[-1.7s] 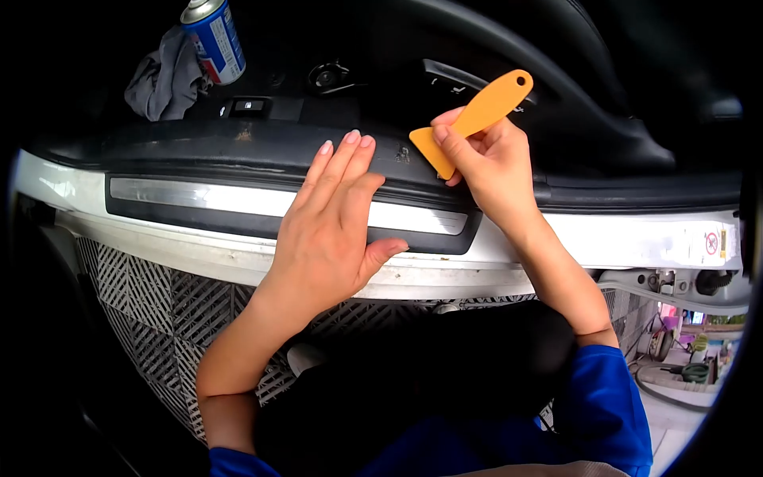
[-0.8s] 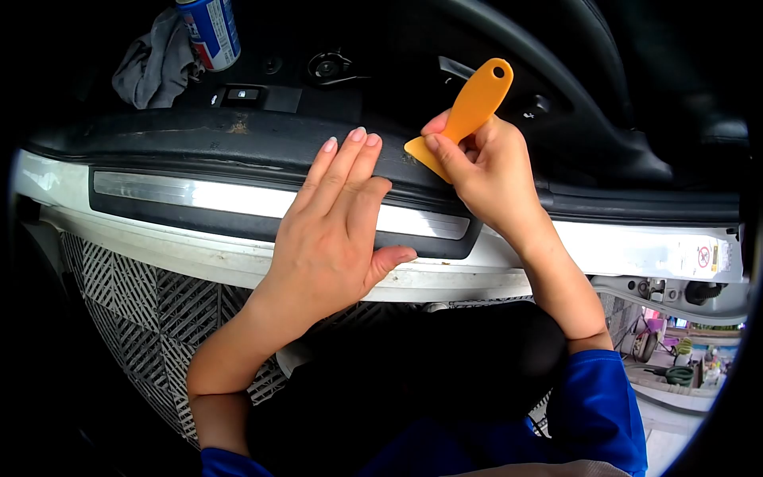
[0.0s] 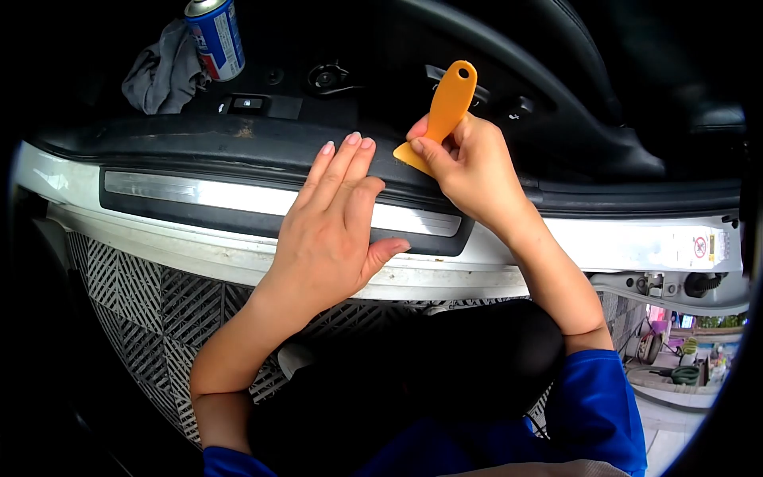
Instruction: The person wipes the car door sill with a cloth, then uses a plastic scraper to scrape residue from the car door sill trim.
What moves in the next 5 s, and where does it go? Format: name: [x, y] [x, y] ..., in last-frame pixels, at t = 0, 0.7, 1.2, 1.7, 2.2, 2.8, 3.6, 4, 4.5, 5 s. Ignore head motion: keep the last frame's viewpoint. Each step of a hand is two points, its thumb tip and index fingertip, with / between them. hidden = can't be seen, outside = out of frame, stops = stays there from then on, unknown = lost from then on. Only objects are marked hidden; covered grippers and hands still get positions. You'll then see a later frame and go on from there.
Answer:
orange plastic scraper: [444, 118] [454, 106] [444, 103] [456, 103] [443, 105] [444, 105] [450, 107] [448, 106] stops

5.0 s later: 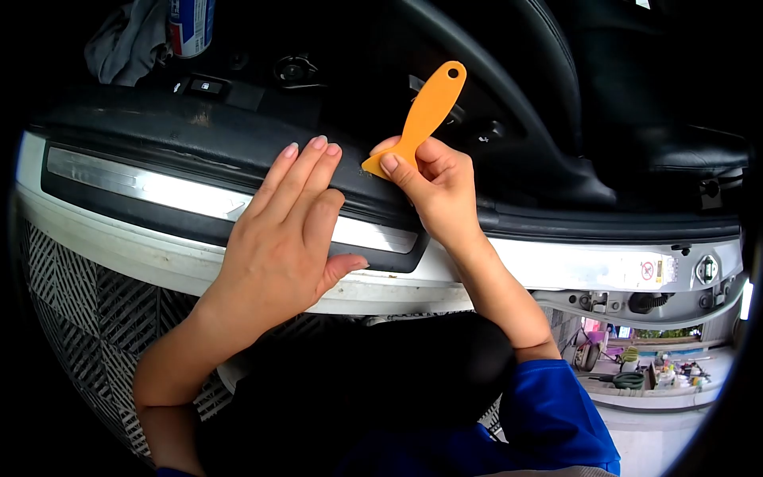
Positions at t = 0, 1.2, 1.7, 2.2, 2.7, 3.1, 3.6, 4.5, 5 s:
orange plastic scraper: [420, 123] [418, 125] [459, 175] [437, 201] [425, 206] [447, 196] [428, 204] [441, 144] [429, 142]
right hand: [385, 155]/[378, 149] [386, 159]/[379, 154] [408, 173]/[404, 160] [403, 186]/[398, 175] [390, 186]/[387, 174] [400, 176]/[395, 168] [395, 185]/[388, 174] [401, 159]/[402, 147] [386, 158]/[386, 153]

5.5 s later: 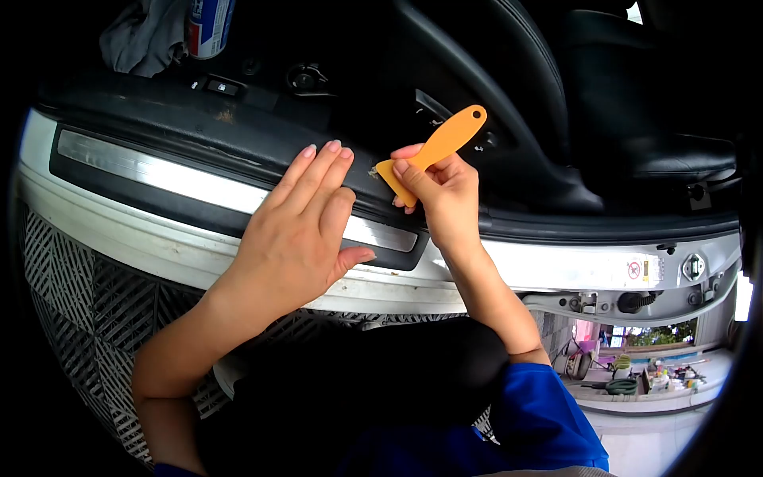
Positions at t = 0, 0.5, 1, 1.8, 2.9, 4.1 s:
right hand: [397, 161]/[397, 155] [392, 158]/[393, 155] [393, 163]/[391, 162] [394, 163]/[392, 163] [396, 159]/[392, 163] [409, 151]/[400, 150]

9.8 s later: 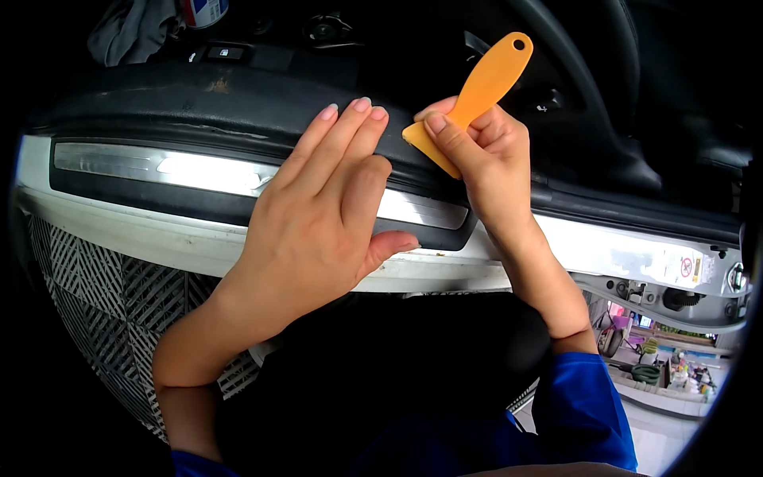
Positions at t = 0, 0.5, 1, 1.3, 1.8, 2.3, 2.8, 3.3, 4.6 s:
orange plastic scraper: [470, 105] [490, 105] [492, 140] [489, 140] [484, 136] [500, 128] [501, 132] [497, 117] [525, 133]
left hand: [422, 240]/[377, 168] [420, 236]/[379, 169] [414, 238]/[378, 170] [412, 239]/[377, 173] [416, 238]/[374, 173] [396, 212]/[383, 162] [381, 188]/[381, 135] [383, 184]/[384, 132] [414, 136]/[418, 118]
right hand: [432, 114]/[424, 114] [449, 112]/[441, 107] [434, 138]/[449, 140] [427, 133]/[448, 143] [416, 132]/[434, 141] [456, 111]/[456, 114] [453, 115]/[448, 117] [475, 112]/[463, 104] [483, 130]/[492, 115]

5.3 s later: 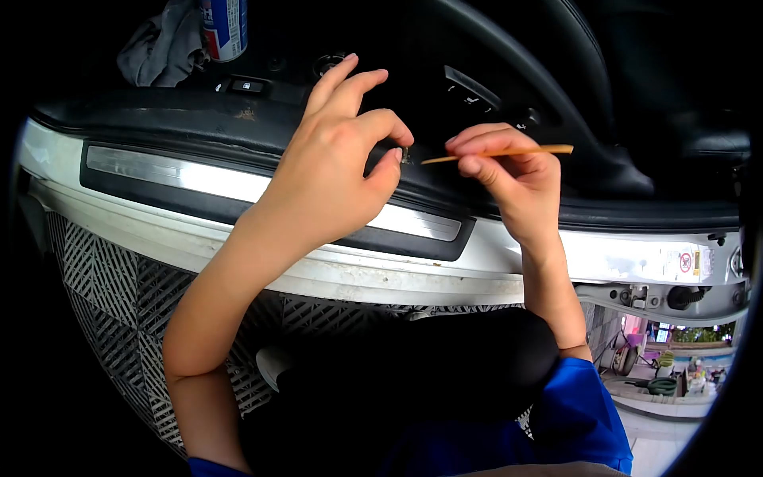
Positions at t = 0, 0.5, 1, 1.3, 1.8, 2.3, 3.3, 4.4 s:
orange plastic scraper: [498, 153] [481, 187] [470, 186] [473, 186] [478, 185] [469, 181] [472, 187] [453, 200]
right hand: [462, 163]/[462, 147] [445, 177]/[441, 166] [435, 172]/[429, 162] [436, 173]/[430, 167] [439, 169]/[432, 164] [435, 164]/[427, 154] [439, 169]/[432, 158] [433, 178]/[424, 157]

